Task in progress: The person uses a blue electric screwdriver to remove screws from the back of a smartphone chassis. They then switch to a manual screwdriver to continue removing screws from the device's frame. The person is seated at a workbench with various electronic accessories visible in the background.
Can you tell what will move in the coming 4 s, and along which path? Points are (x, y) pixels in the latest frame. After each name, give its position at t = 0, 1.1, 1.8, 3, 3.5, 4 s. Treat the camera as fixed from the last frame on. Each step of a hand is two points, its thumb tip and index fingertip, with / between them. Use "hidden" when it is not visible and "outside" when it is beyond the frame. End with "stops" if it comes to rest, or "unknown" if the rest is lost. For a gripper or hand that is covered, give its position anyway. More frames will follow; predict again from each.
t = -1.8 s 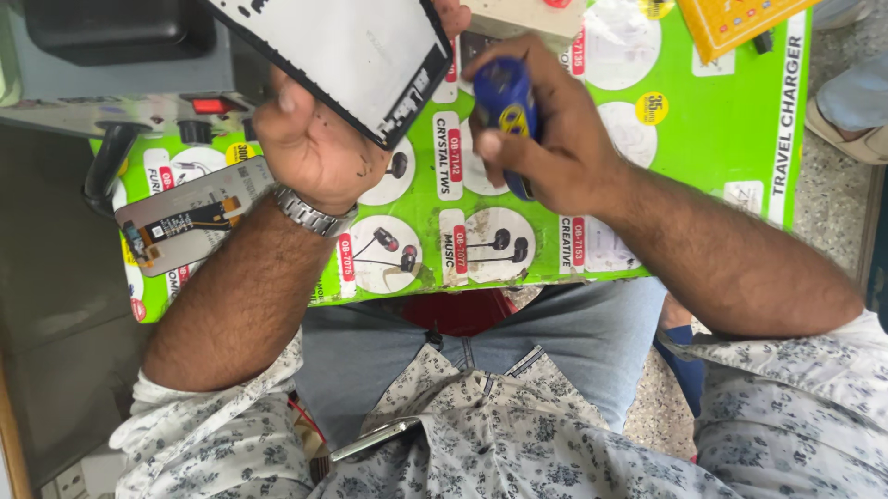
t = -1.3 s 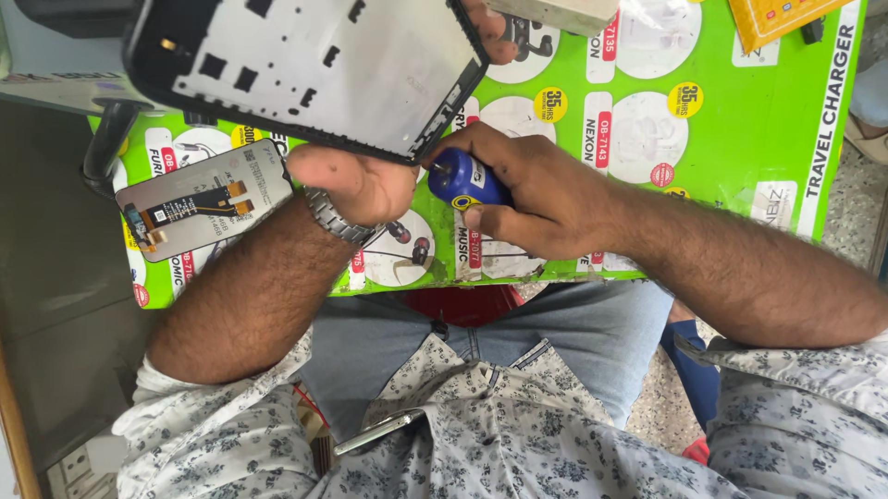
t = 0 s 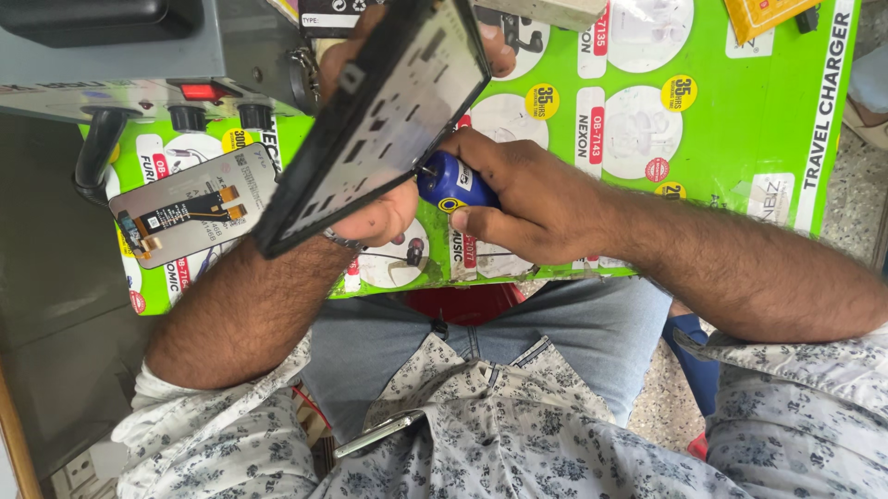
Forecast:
smartphone chassis: (382, 118) (365, 102) (372, 108) (372, 25) (378, 27) (410, 33)
blue electric screwdriver: (458, 186) (460, 176) (464, 169) (489, 98) (490, 98) (501, 90)
left hand: (339, 254)/(452, 52) (331, 242)/(424, 21) (337, 244)/(434, 17) (236, 57)/(425, 17) outside/(419, 10) (374, 44)/outside
right hand: (460, 219)/(438, 158) (460, 210)/(443, 148) (462, 201)/(444, 141) (484, 128)/(477, 69) (482, 130)/(478, 68) (491, 125)/(499, 49)

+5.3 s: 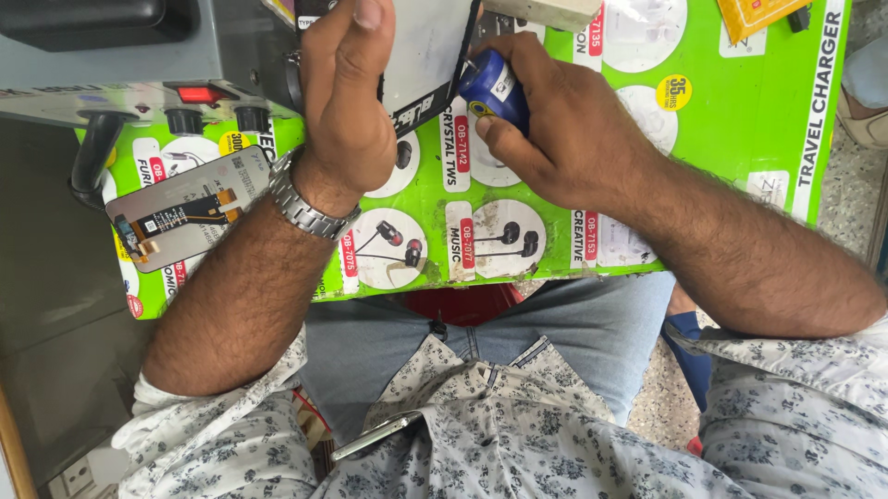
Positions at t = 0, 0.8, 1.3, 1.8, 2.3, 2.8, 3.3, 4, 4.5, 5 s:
smartphone chassis: (423, 35) (452, 34) (458, 31) (460, 28) (459, 28) (458, 28) (461, 27) (472, 22) stops
blue electric screwdriver: (495, 90) (542, 34) (544, 30) (544, 31) (542, 31) (536, 32) (556, 24) (592, 14) (599, 13) (588, 16)
left hand: (385, 49)/(382, 5) (413, 45)/(446, 11) (421, 45)/(442, 47) (421, 54)/(450, 29) (429, 53)/(454, 8) (420, 56)/(454, 10) (436, 50)/(459, 21) (439, 54)/(463, 24) (444, 50)/(462, 31) (440, 52)/(465, 14)
right hand: (483, 124)/(490, 51) (524, 70)/outside (532, 63)/(548, 1) (533, 60)/outside (532, 61)/outside (538, 66)/(545, 2) (542, 56)/(552, 4) (565, 13)/(573, 15) (576, 15)/(577, 23) unknown

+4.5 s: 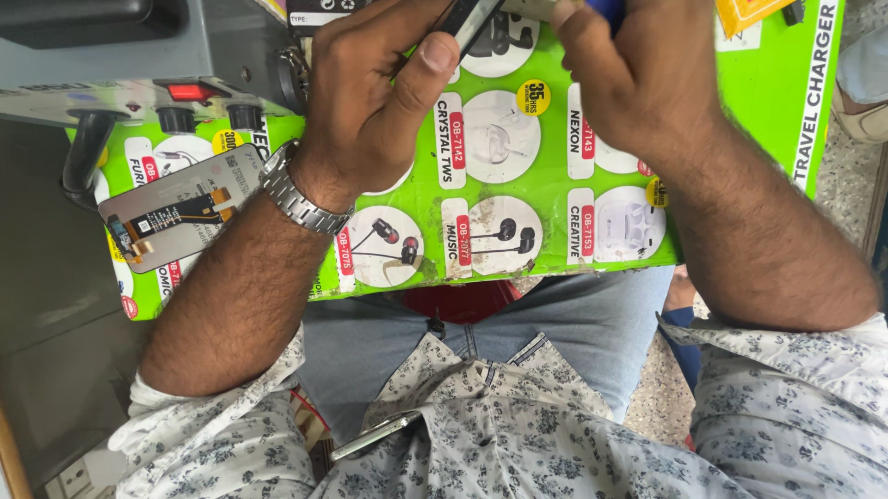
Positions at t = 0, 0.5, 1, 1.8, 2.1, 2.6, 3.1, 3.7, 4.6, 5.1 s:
blue electric screwdriver: (601, 8) (589, 11) (577, 13) (612, 7) (619, 8) (624, 7) (605, 8) (573, 15) stops
left hand: (444, 45)/(461, 26) (440, 47)/(464, 8) (440, 46)/(465, 3) (440, 49)/(467, 4) (445, 50)/(467, 7) (444, 49)/(468, 10) (429, 26)/(440, 40) (427, 36)/(451, 30) (434, 36)/(460, 16) (436, 34)/(463, 16)

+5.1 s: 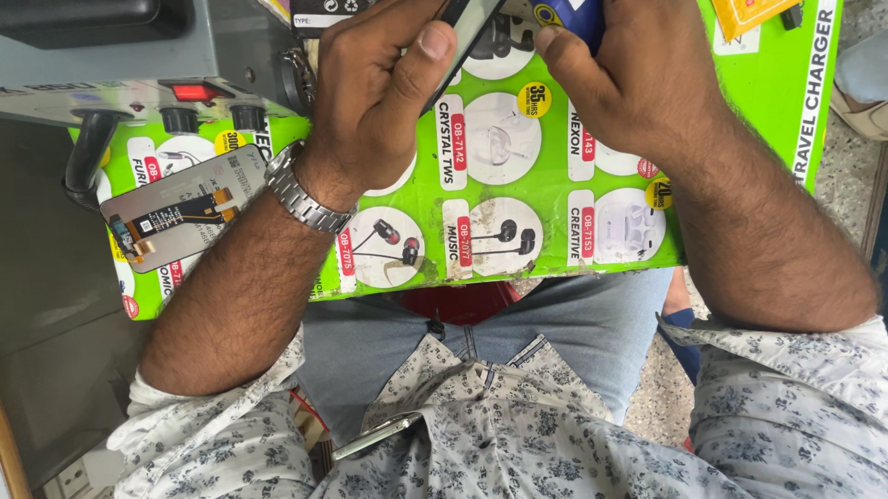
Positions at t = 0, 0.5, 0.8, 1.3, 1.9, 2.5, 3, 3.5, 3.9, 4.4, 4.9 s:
smartphone chassis: (472, 21) (471, 20) (472, 20) (471, 21) (476, 19) (478, 21) (459, 27) (434, 28) (434, 27) (443, 30) (448, 31)
blue electric screwdriver: (576, 18) (579, 15) (581, 14) (582, 14) (617, 7) (625, 6) (640, 2) (604, 6) (544, 35) (541, 33) (545, 28)
left hand: (438, 35)/(465, 17) (438, 35)/(465, 17) (437, 35)/(464, 6) (440, 36)/(464, 14) (437, 39)/(468, 7) (433, 37)/(449, 43) (416, 10)/(440, 69) outside/(460, 17) outside/(446, 35) (386, 18)/(410, 78) (404, 26)/(450, 51)
right hand: (568, 40)/outside (571, 37)/outside (571, 35)/(581, 2) (575, 32)/(580, 5) outside/(596, 13) outside/(604, 27) outside/(604, 20) (595, 13)/(584, 0) (536, 79)/(545, 1) (535, 73)/(543, 2) (534, 65)/outside

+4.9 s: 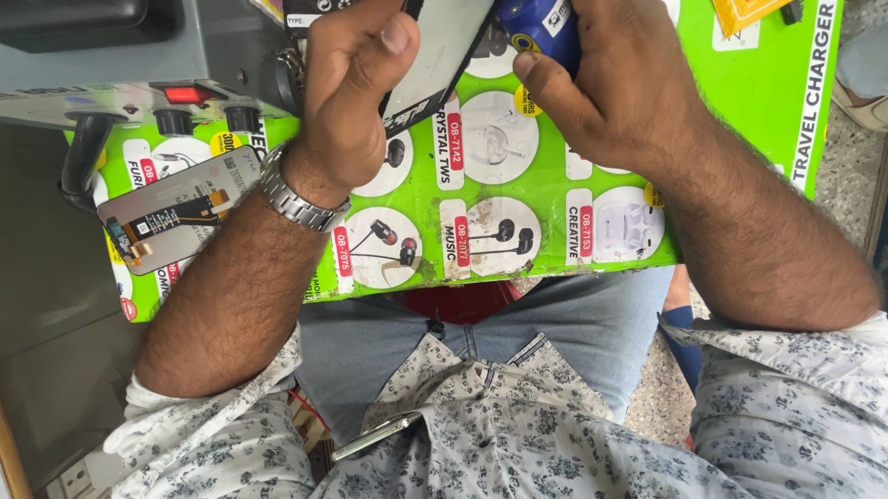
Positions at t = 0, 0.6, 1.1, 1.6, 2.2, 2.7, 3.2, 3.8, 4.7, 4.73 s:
blue electric screwdriver: (544, 28) (546, 27) (548, 26) (550, 25) (549, 25) (552, 22) (568, 16) (544, 25) stops
left hand: (402, 25)/(449, 50) (407, 32)/(437, 61) (407, 34)/(450, 43) (405, 33)/(448, 40) (411, 32)/(440, 62) (415, 39)/(451, 44) (414, 35)/(426, 59) (417, 46)/(452, 37) (429, 47)/(457, 23) (429, 48)/(457, 23)
right hand: (533, 64)/outside (539, 61)/outside (541, 59)/outside (543, 57)/outside (543, 57)/outside (544, 57)/outside (550, 38)/(566, 3) (538, 58)/outside (547, 57)/outside (546, 57)/outside

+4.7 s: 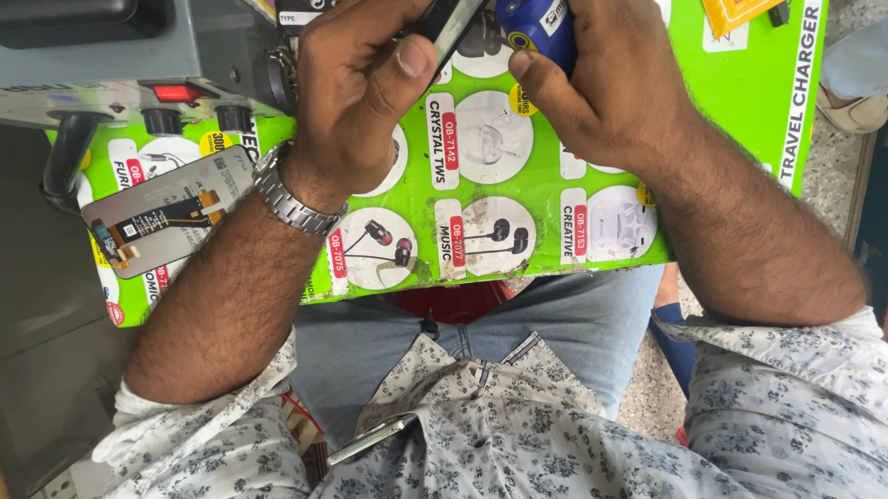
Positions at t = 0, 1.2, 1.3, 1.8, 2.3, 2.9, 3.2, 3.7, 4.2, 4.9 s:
smartphone chassis: (451, 22) (453, 27) (456, 28) (451, 25) (459, 25) (511, 20) (490, 26) (498, 41) (485, 59) (488, 60)
blue electric screwdriver: (538, 28) (535, 31) (560, 20) (531, 31) (573, 14) (602, 60) (621, 42) (626, 36) (588, 47) (585, 53)
left hand: (422, 50)/(449, 27) (416, 55)/(451, 32) (423, 51)/(449, 40) (418, 53)/(448, 33) (417, 51)/(444, 40) (521, 110)/outside (509, 97)/outside (442, 64)/outside (439, 58)/(421, 2) (460, 78)/(432, 8)
right hand: (535, 60)/outside (537, 55)/outside (540, 48)/outside (524, 65)/(541, 8) (553, 18)/(566, 1) (570, 49)/outside (576, 8)/outside (579, 5)/outside outside/(563, 24) outside/(554, 13)

